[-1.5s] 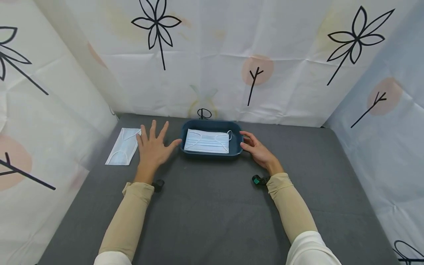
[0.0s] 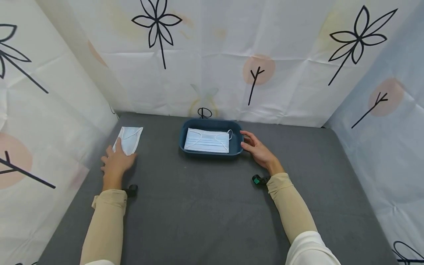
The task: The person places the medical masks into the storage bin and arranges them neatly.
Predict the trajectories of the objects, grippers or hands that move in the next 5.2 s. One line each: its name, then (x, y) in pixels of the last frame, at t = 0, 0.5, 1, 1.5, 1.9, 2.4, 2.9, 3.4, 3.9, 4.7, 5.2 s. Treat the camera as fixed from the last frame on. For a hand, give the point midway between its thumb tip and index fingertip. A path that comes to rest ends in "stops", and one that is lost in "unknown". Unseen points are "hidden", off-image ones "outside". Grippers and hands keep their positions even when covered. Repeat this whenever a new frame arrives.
light blue medical mask: (125, 144) (126, 144) (129, 142) (130, 137) (135, 129) (152, 118) (172, 114) (192, 119) (203, 125) (209, 136) hidden
left hand: (123, 146) (119, 153) (121, 154) (120, 145) (118, 135) (132, 123) (155, 116) (173, 116) (187, 120) (195, 128) unknown

